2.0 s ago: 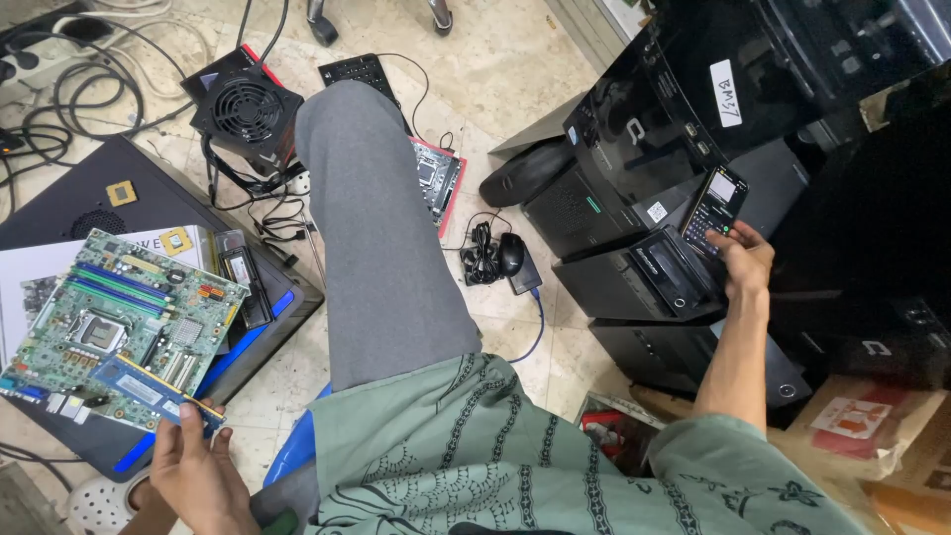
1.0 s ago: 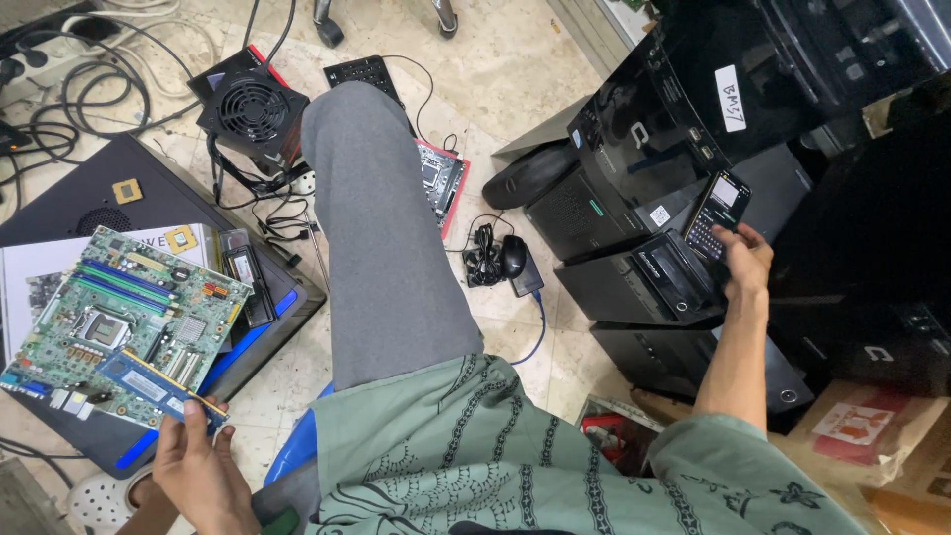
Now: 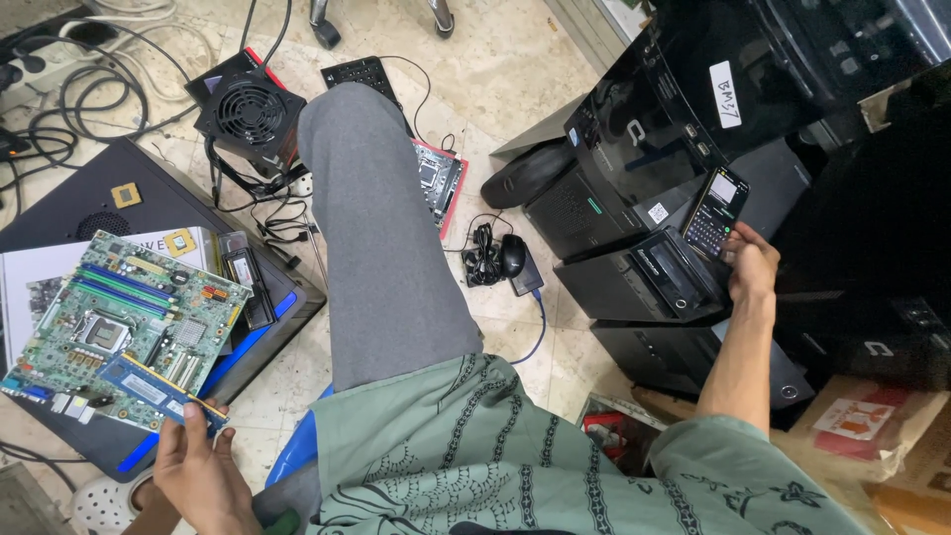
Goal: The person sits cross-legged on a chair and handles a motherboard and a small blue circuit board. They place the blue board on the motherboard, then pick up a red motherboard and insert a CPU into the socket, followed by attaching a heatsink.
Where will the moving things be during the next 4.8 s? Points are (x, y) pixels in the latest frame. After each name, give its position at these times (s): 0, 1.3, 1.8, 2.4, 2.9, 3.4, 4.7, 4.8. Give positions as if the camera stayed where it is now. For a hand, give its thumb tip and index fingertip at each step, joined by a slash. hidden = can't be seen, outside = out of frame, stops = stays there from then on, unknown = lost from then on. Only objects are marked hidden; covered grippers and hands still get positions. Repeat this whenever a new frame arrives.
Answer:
right hand: (729, 248)/(736, 224) (706, 225)/(739, 223) (724, 233)/(735, 222) (710, 247)/(734, 223) (712, 225)/(737, 223) (715, 241)/(736, 221) (705, 224)/(736, 225) (717, 225)/(736, 225)

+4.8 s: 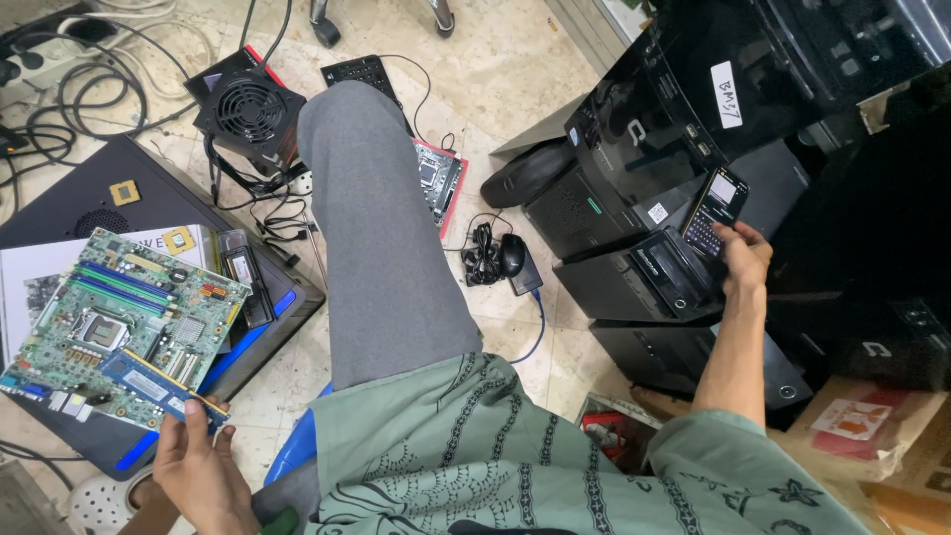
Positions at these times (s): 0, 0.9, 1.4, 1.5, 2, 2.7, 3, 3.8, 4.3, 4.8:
left hand: (190, 405)/(195, 417) (191, 404)/(199, 425) (192, 405)/(179, 405) (191, 405)/(177, 405) (192, 402)/(199, 425) (196, 404)/(184, 403) (192, 405)/(200, 419) (193, 401)/(198, 420) (195, 404)/(193, 404) (194, 404)/(186, 403)
right hand: (717, 226)/(736, 225) (706, 225)/(736, 225) (721, 232)/(735, 223) (717, 237)/(735, 223) (721, 223)/(737, 224) (730, 241)/(735, 224) (725, 234)/(735, 223) (717, 229)/(735, 226) (699, 223)/(737, 224) (714, 249)/(735, 225)

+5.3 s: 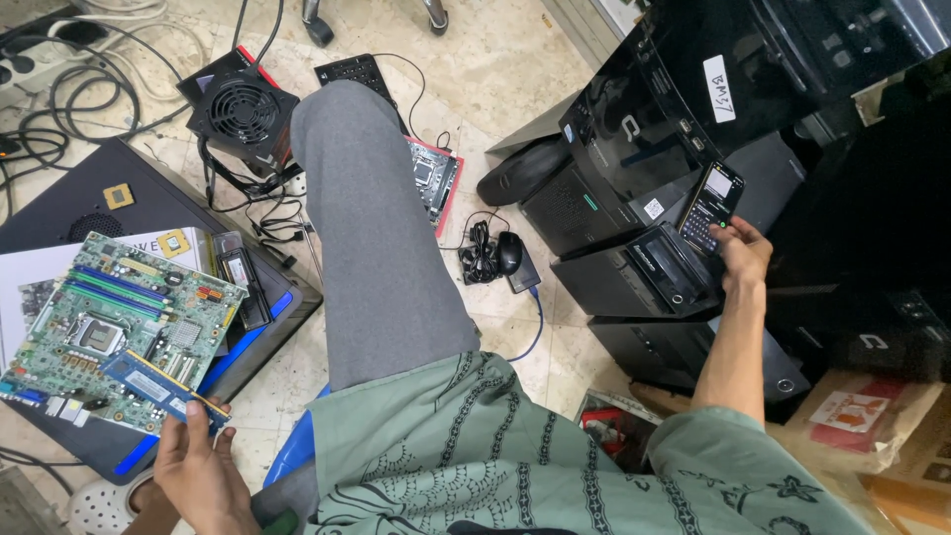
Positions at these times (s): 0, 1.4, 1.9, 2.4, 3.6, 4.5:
blue RAM stick: (166, 389) (164, 391) (157, 397) (125, 412) (174, 408) (170, 418)
left hand: (191, 407)/(176, 408) (189, 407)/(175, 410) (182, 409)/(194, 421) (154, 426)/(160, 434) (145, 438)/(143, 428) (138, 455)/(139, 441)
right hand: (712, 228)/(732, 218) (729, 231)/(728, 216) (727, 216)/(733, 220) (732, 208)/(740, 215) (241, 384)/(247, 376) (224, 407)/(225, 388)

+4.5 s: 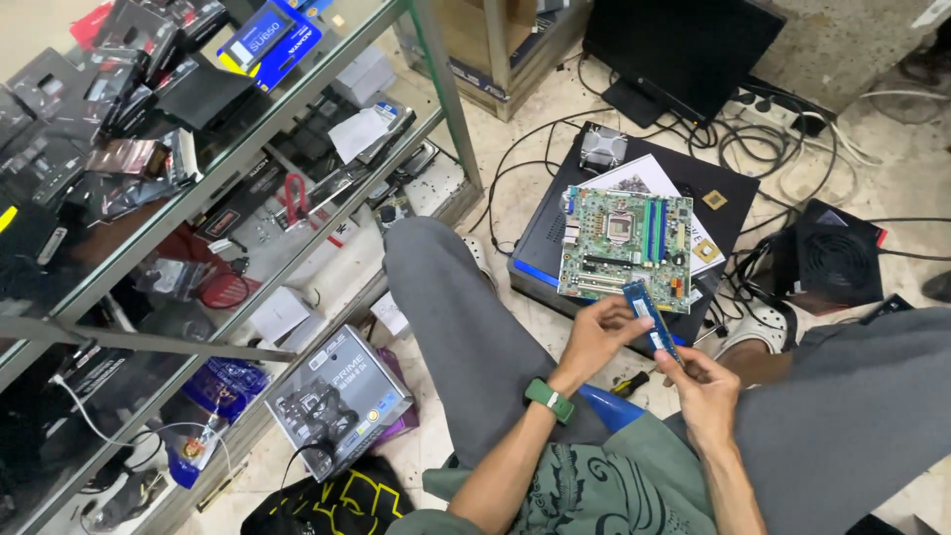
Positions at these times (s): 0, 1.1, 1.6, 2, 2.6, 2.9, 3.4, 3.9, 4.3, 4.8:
blue RAM stick: (654, 324) (639, 332) (648, 336) (652, 334) (645, 334) (648, 334) (637, 344) (634, 325) (637, 318) (645, 323)
left hand: (649, 322)/(637, 311) (634, 320)/(615, 291) (639, 312)/(633, 293) (644, 337)/(633, 321) (651, 316)/(643, 320) (632, 294)/(642, 285) (635, 311)/(632, 307) (621, 292)/(619, 297) (619, 292)/(619, 283) (631, 298)/(626, 278)
right hand: (660, 354)/(667, 348) (665, 348)/(677, 335) (660, 351)/(652, 351) (663, 351)/(652, 348) (647, 356)/(643, 346) (649, 358)/(648, 342) (651, 361)/(638, 348) (644, 361)/(649, 352) (648, 352)/(651, 344) (651, 355)/(668, 338)

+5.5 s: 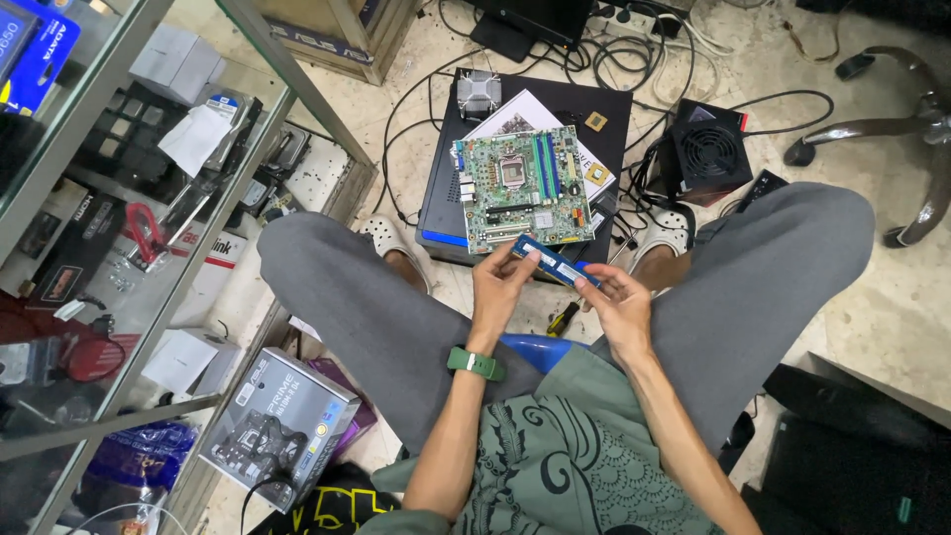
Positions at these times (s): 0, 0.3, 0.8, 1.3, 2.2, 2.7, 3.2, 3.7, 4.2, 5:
blue RAM stick: (556, 263) (571, 269) (591, 279) (597, 268) (576, 267) (558, 275) (555, 278) (548, 291) (588, 256) (580, 268)
left hand: (542, 254)/(533, 237) (558, 268)/(543, 246) (580, 286)/(575, 275) (564, 270)/(558, 266) (528, 248)/(541, 259) (549, 262)/(545, 259) (559, 270)/(550, 257) (535, 250)/(536, 275) (584, 293)/(574, 274) (552, 267)/(556, 264)
right hand: (576, 281)/(586, 266) (597, 268)/(610, 254) (594, 271)/(609, 257) (631, 258)/(627, 254) (603, 265)/(610, 256) (563, 290)/(578, 272) (554, 294)/(564, 283) (547, 304)/(555, 290) (582, 277)/(588, 265) (614, 262)/(605, 263)

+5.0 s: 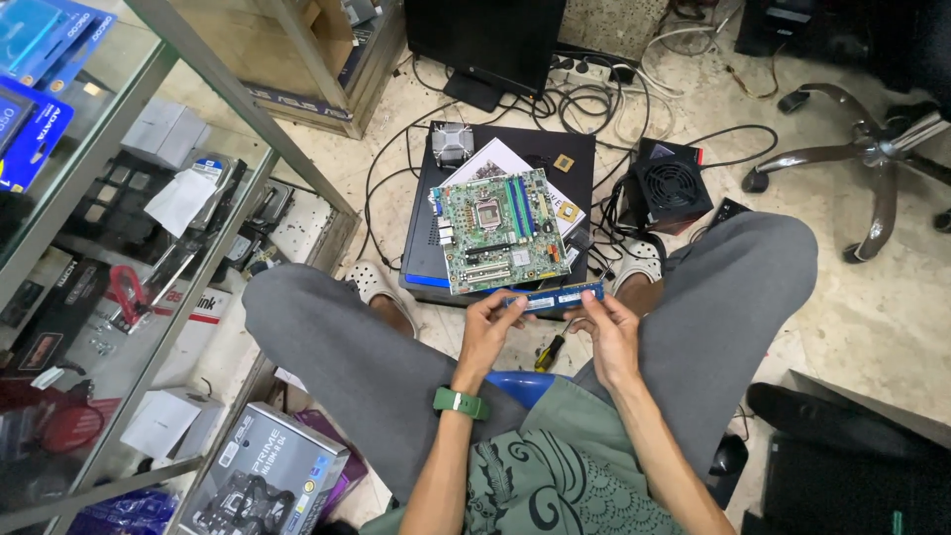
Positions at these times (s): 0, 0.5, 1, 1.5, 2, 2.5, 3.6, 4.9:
blue RAM stick: (554, 300) (544, 294) (568, 300) (552, 304) (556, 302) (537, 311) (578, 192) (527, 134)
gold square CPU chip: (568, 211) (568, 211) (568, 211) (568, 211) (568, 211) (568, 211) (568, 211) (531, 147)
left hand: (528, 301)/(532, 298) (507, 286)/(507, 279) (552, 323)/(544, 317) (555, 326)/(549, 318) (556, 316)/(545, 298) (533, 300)/(528, 305) (468, 229)/(459, 209) (478, 276)/(462, 254)
right hand: (586, 292)/(578, 294) (577, 299)/(566, 298) (583, 293)/(581, 300) (551, 308)/(554, 306) (552, 305)/(551, 303) (533, 332)/(541, 314) (570, 209)/(580, 193) (527, 148)/(534, 135)

